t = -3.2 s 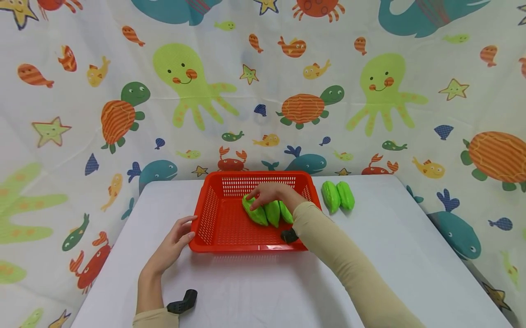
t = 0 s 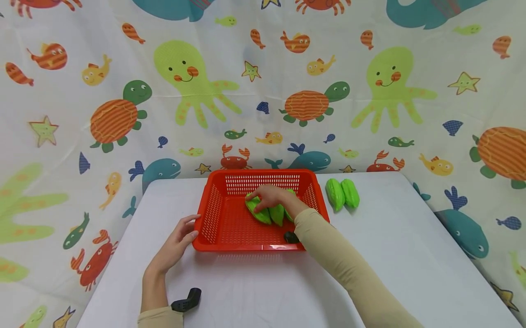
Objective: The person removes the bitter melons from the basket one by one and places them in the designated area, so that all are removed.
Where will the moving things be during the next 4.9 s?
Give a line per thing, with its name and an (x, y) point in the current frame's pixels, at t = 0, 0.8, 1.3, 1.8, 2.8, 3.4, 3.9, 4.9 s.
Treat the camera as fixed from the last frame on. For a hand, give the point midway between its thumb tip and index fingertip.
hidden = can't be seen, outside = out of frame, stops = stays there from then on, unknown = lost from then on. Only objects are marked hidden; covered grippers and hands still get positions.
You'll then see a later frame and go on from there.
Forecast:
green bitter melon: (258, 210) (254, 206) (253, 204) (254, 197) (316, 166) (348, 175) (366, 189) (367, 198)
right hand: (244, 207) (242, 203) (242, 200) (243, 190) (310, 153) (344, 163) (362, 175) (362, 186)

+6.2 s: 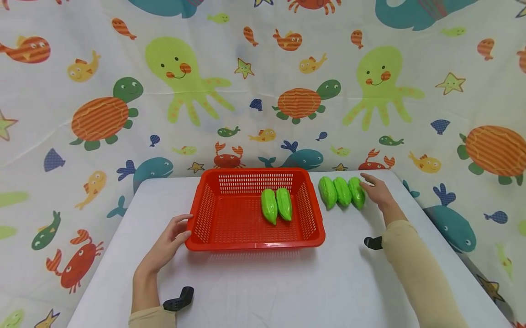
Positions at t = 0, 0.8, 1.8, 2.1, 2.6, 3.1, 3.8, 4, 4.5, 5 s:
right hand: (358, 177) (342, 154) (299, 152) (288, 153) (274, 158) (268, 159) (263, 168) (262, 170) (261, 176) (262, 183)

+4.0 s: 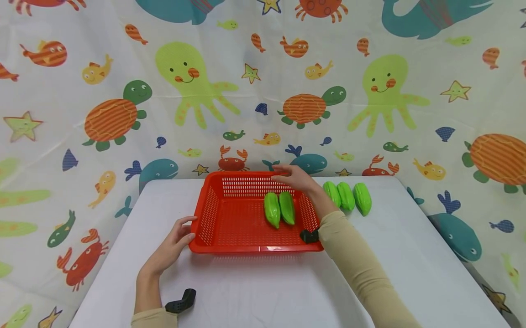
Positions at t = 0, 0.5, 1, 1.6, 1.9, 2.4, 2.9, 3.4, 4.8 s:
right hand: (267, 174) (266, 180) (267, 186) (265, 194) (264, 196) (262, 197) (259, 200) (256, 202) (252, 205)

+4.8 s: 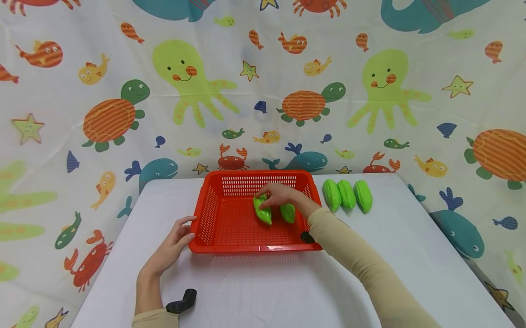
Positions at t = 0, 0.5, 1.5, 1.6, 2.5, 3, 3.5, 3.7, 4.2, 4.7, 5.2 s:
green bitter melon: (262, 209) (263, 210) (263, 211) (264, 210) (263, 207) (264, 201) (268, 189) (269, 188) (283, 189) (297, 193) (315, 198)
right hand: (252, 204) (251, 206) (250, 207) (251, 207) (249, 204) (251, 196) (256, 183) (258, 180) (271, 180) (288, 184) (308, 190)

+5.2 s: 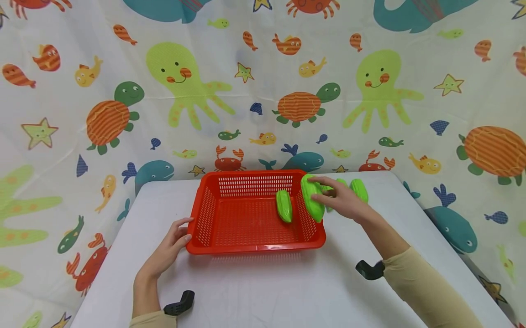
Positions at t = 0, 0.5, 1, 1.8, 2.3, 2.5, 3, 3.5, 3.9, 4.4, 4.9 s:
green bitter melon: (312, 198) (335, 206) (344, 215) (344, 227) stops
right hand: (305, 190) (330, 198) (339, 207) (336, 219) (335, 219) (335, 219) (333, 220) (335, 218) (336, 215) (339, 204) (341, 184)

